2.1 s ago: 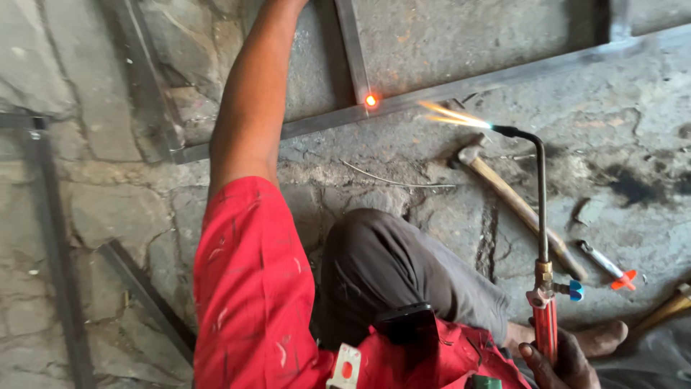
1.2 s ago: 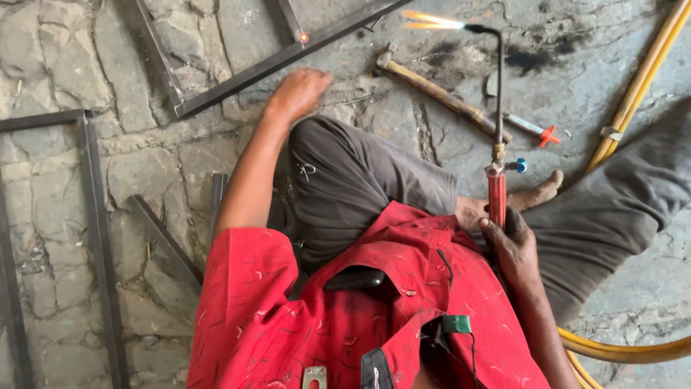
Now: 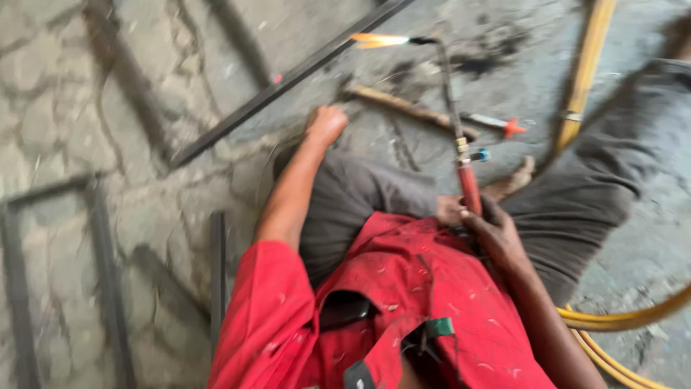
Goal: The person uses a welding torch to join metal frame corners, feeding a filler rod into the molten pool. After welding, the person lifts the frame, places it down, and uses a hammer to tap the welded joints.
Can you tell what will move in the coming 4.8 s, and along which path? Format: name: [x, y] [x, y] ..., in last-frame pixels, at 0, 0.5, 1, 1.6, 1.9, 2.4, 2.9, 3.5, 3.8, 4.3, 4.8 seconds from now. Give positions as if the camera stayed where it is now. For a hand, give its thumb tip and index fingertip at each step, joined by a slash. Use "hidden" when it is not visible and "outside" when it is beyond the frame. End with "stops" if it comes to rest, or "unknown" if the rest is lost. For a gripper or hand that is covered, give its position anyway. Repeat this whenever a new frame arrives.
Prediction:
gas welding torch with red handle: [461, 145] [413, 136] [432, 133] [428, 130] [430, 128] [428, 131] stops
left hand: [331, 122]/[331, 123] [298, 126]/[298, 124] [360, 121]/[360, 113] [371, 139]/[396, 119] [420, 155]/[450, 139] [427, 154]/[441, 140] [424, 154]/[432, 139] [394, 131]/[399, 123] [415, 133]/[415, 120] [449, 145]/[447, 147] [451, 148]/[445, 148]
right hand: [457, 210]/[454, 201] [424, 204]/[421, 196] [435, 199]/[430, 193] [435, 196]/[431, 186] [436, 196]/[433, 184] [437, 201]/[433, 190] stops

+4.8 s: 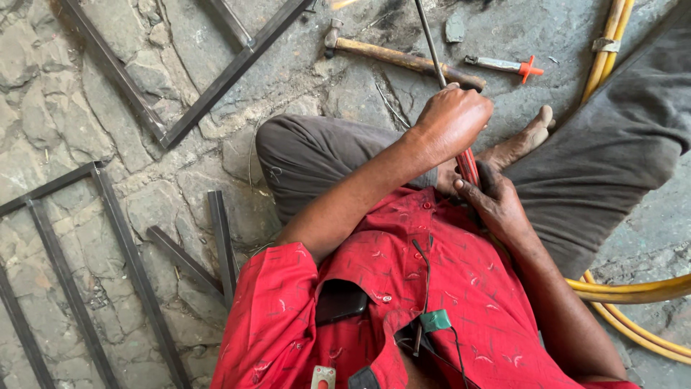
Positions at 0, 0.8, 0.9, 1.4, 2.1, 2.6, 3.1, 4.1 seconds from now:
gas welding torch with red handle: [449, 106] [450, 103] [445, 108] [468, 120] [492, 110] [448, 58] [373, 81] [385, 84]
thin metal filler rod: [389, 105] [389, 105] [389, 105] [389, 105] [347, 159] [104, 17] outside outside
left hand: [479, 120]/[472, 120] [419, 83]/[416, 61] [394, 101]/[396, 97] [410, 125]/[411, 123] [419, 126]/[419, 126] [216, 36]/[201, 35] [250, 54]/[239, 58] [263, 69]/[258, 70]
right hand: [460, 183]/[458, 172] [458, 181]/[458, 170] [457, 179]/[457, 169] [479, 193]/[475, 179] [495, 174]/[496, 163] [455, 111]/[462, 106] [388, 108]/[389, 84] [400, 108]/[407, 84]

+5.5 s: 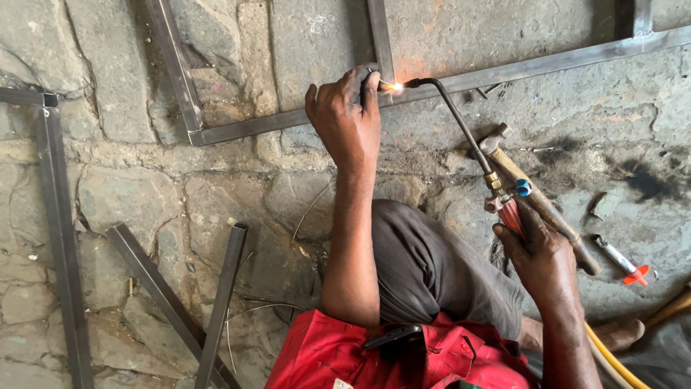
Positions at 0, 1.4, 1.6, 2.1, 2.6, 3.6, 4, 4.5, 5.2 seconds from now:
left hand: [372, 76]/[365, 70] [376, 74]/[372, 69] [377, 74]/[372, 69] [377, 74]/[372, 69] [376, 76]/[370, 71] [374, 75]/[367, 73] [369, 76]/[363, 80] [369, 75]/[359, 86] [364, 70]/[356, 85]

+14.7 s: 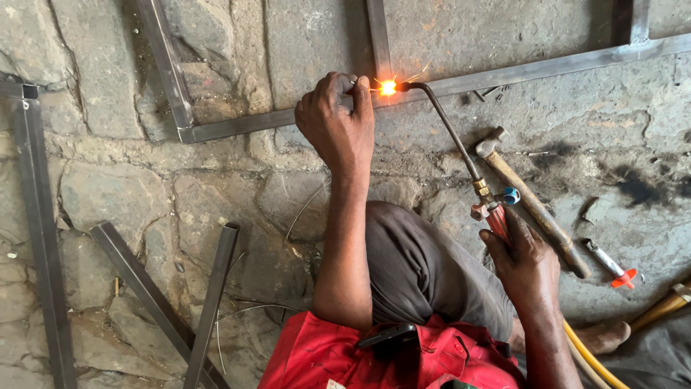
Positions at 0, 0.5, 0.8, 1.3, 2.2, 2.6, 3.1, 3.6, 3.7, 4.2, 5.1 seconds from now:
gas welding torch with red handle: [480, 187] [480, 187] [480, 186] [480, 186] [483, 185] [484, 186] [482, 186] [482, 186] [481, 185] [481, 185] [524, 181]
thin metal filler rod: [368, 89] [367, 88] [368, 87] [367, 85] [367, 86] [367, 87] [367, 87] [368, 86] [368, 86] [368, 86] [384, 76]
left hand: [362, 78]/[356, 88] [362, 77]/[353, 88] [362, 78]/[354, 86] [361, 78]/[354, 88] [361, 76]/[354, 87] [360, 77]/[354, 85] [361, 76]/[354, 85] [362, 74]/[353, 86] [363, 75]/[354, 85] [361, 75]/[354, 83] [381, 49]/[341, 40]
right hand: [483, 234]/[504, 208] [483, 234]/[504, 207] [483, 234]/[504, 208] [483, 234]/[502, 209] [484, 233]/[506, 207] [485, 234]/[507, 208] [484, 234]/[506, 208] [484, 233]/[505, 205] [483, 232]/[505, 205] [484, 232]/[506, 206] [516, 239]/[522, 217]

